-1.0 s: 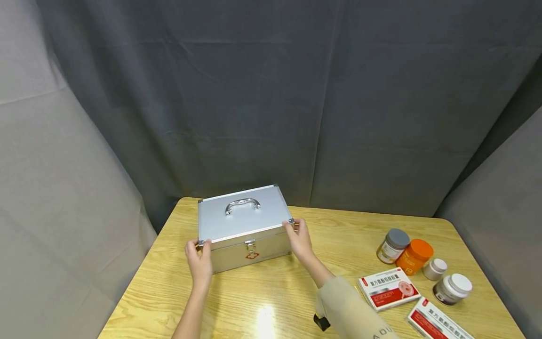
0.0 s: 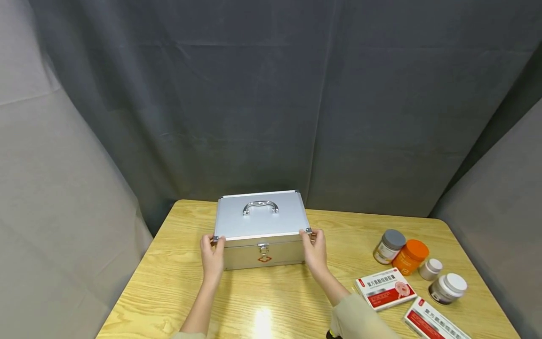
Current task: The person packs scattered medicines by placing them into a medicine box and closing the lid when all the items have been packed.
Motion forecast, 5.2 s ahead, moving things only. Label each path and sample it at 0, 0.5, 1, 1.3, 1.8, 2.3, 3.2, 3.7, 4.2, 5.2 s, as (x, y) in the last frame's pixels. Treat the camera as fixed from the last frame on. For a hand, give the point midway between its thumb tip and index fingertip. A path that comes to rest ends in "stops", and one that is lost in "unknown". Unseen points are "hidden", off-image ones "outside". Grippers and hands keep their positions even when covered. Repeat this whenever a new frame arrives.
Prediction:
silver metal medicine box with hinged lid: (262, 231) (273, 231) (279, 232) (281, 233) (285, 234) (289, 235) (294, 240) stops
left hand: (231, 235) (242, 233) (247, 232) (249, 233) (253, 233) (256, 233) (260, 239) (261, 240) (261, 240) (263, 235)
right hand: (312, 229) (323, 233) (328, 236) (331, 238) (337, 241) (340, 243) (347, 250) (348, 252) (348, 252) (344, 242)

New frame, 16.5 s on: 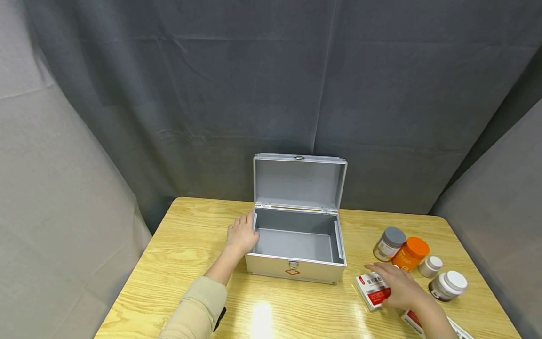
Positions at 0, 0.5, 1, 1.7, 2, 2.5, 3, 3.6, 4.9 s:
red and white medicine carton: (385, 288) (385, 289) (384, 289) (384, 288) (383, 288) (381, 284) (383, 275) (383, 263) (367, 238)
right hand: (378, 282) (378, 287) (377, 286) (378, 286) (378, 285) (377, 280) (375, 273) (375, 260) (362, 235)

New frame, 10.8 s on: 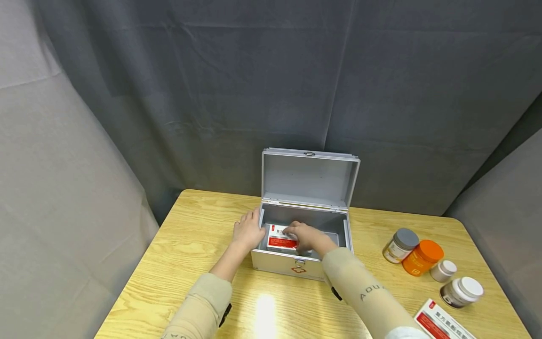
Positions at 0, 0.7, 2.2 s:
right hand: (298, 241) (291, 238) (288, 228)

